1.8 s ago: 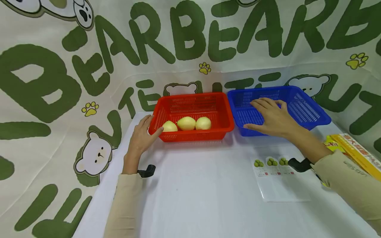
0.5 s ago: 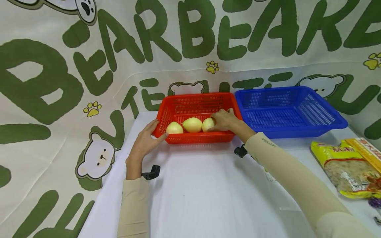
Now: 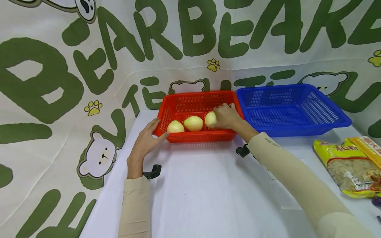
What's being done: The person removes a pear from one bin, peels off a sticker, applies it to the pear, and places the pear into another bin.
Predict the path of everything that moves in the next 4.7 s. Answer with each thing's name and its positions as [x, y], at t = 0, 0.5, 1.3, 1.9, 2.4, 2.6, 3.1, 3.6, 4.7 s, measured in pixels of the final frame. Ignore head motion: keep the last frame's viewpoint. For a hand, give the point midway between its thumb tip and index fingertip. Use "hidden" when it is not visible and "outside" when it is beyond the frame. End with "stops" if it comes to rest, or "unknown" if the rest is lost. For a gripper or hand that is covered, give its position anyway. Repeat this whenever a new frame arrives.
pale yellow pear: [211, 120] [224, 117] [232, 162] [228, 172] [226, 174] [220, 179] stops
left hand: [159, 125] [159, 126] [159, 126] [159, 126] [159, 126] [159, 126] [159, 126] [188, 125] [272, 197]
right hand: [208, 120] [219, 118] [226, 163] [223, 172] [225, 174] [230, 173] [247, 173] [273, 168] [279, 173]

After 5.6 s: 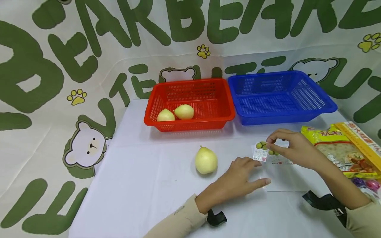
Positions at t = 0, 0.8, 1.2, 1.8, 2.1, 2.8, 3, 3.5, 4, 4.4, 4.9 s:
pale yellow pear: [206, 161] [206, 161] [206, 161] [206, 163] [207, 163] [208, 163] [210, 164] [211, 164] [213, 164] [227, 137] [250, 74]
white sticker with pear picture: [261, 151] [222, 151] [208, 154] [208, 156] [208, 157] [208, 159] [211, 160] [213, 161] [213, 161] [225, 134] [250, 68]
left hand: [262, 174] [214, 154] [199, 157] [201, 153] [201, 158] [203, 152] [205, 151] [209, 159] [210, 163] [224, 137] [247, 72]
right hand: [266, 148] [227, 151] [210, 153] [208, 155] [206, 159] [206, 154] [208, 151] [220, 148] [278, 123] [328, 106] [330, 108]

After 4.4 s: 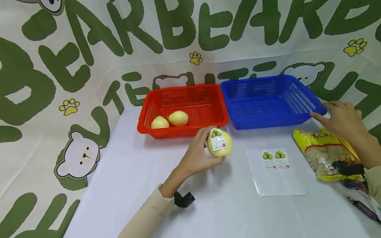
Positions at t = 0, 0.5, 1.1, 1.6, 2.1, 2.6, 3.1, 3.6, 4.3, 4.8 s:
pale yellow pear: [219, 143] [240, 80] [245, 94] [240, 104] stops
white sticker with pear picture: [218, 139] [240, 74] [248, 91] [243, 95] [239, 99] stops
left hand: [217, 143] [238, 78] [244, 92] [244, 97] [209, 95] [149, 118] [140, 122] stops
right hand: [318, 109] [319, 111] [317, 111] [317, 111] [318, 111] [320, 111] [308, 105] [219, 105] [178, 116] [174, 119]

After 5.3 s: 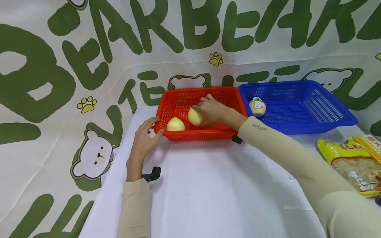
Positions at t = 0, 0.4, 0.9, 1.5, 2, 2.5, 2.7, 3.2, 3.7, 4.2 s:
pale yellow pear: [196, 116] [217, 120] [234, 158] [236, 168] [234, 176] stops
white sticker with pear picture: [293, 169] [293, 169] [293, 169] [293, 169] [293, 169] [293, 169] [293, 169] [293, 169] [299, 168] [262, 162]
left hand: [157, 125] [157, 124] [157, 124] [157, 124] [158, 121] [276, 164] [288, 171] [286, 177] [294, 179] [257, 162]
right hand: [192, 117] [215, 122] [233, 161] [235, 170] [250, 169] [296, 162] [300, 164] [297, 167] [308, 166] [270, 162]

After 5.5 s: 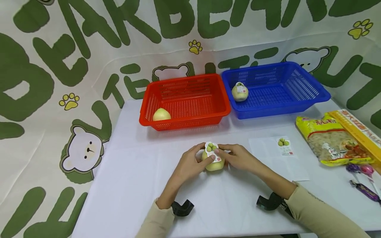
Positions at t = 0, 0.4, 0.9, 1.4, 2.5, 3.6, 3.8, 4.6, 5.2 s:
pale yellow pear: [213, 160] [213, 161] [214, 160] [216, 159] [221, 156] [261, 76] [259, 82] [258, 93] [256, 92]
white sticker with pear picture: [213, 152] [212, 155] [214, 154] [216, 155] [220, 150] [260, 69] [260, 76] [259, 88] [257, 87]
left hand: [208, 151] [207, 156] [211, 151] [209, 147] [219, 154] [258, 74] [257, 78] [257, 84] [183, 92]
right hand: [212, 151] [212, 157] [213, 151] [212, 147] [298, 106] [320, 96] [320, 96] [320, 96] [325, 94]

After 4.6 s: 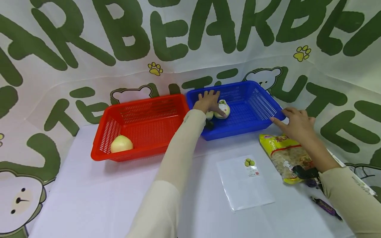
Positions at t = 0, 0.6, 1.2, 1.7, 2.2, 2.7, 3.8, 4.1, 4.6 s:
pale yellow pear: [121, 145] [121, 145] [121, 145] [121, 145] [121, 145] [121, 145] [150, 135] [167, 161] [179, 180]
left hand: [220, 102] [140, 118] [95, 144] [91, 147] stops
right hand: [277, 114] [280, 112] [281, 114] [239, 110] [140, 131] [116, 141] [146, 137] [163, 164] [176, 183]

